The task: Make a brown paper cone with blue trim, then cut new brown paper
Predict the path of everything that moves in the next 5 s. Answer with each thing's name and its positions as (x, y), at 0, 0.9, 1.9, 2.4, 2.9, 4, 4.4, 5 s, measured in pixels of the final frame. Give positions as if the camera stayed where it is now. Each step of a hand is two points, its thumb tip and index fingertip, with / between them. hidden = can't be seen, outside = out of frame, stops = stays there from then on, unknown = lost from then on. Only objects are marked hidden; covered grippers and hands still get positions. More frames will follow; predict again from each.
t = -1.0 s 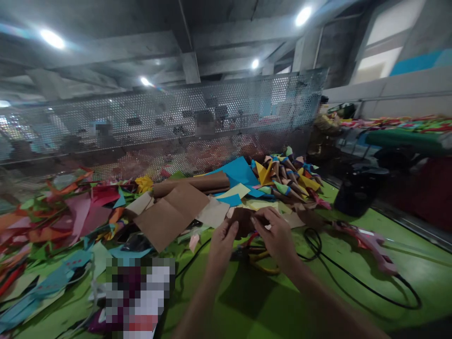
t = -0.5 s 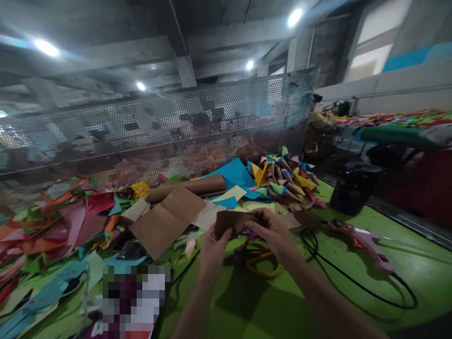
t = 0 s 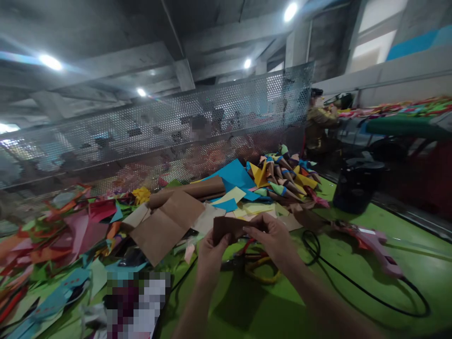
small folded brown paper: (230, 229) (236, 231) (213, 225) (203, 222) (208, 224) (214, 226) (222, 231) (227, 235)
yellow-handled scissors: (257, 263) (257, 263) (251, 249) (259, 249) (255, 251) (246, 255) (247, 252) (247, 251)
left hand: (233, 234)/(229, 226) (234, 233)/(238, 238) (203, 222)/(208, 230) (192, 222)/(200, 230) (196, 222)/(201, 233) (202, 223)/(207, 235) (213, 225)/(215, 238) (220, 227)/(219, 241)
right hand: (245, 227)/(251, 229) (240, 232)/(245, 230) (265, 261)/(243, 246) (256, 255)/(250, 239) unknown

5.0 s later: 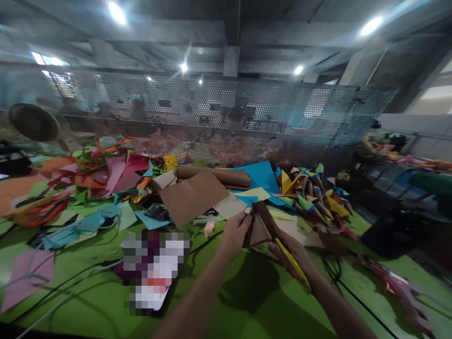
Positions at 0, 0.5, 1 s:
small folded brown paper: (257, 225) (241, 216) (239, 212)
yellow-handled scissors: (281, 246) (272, 240) (271, 282)
left hand: (253, 216)/(247, 228) (232, 203)/(236, 208) (230, 202)/(232, 202)

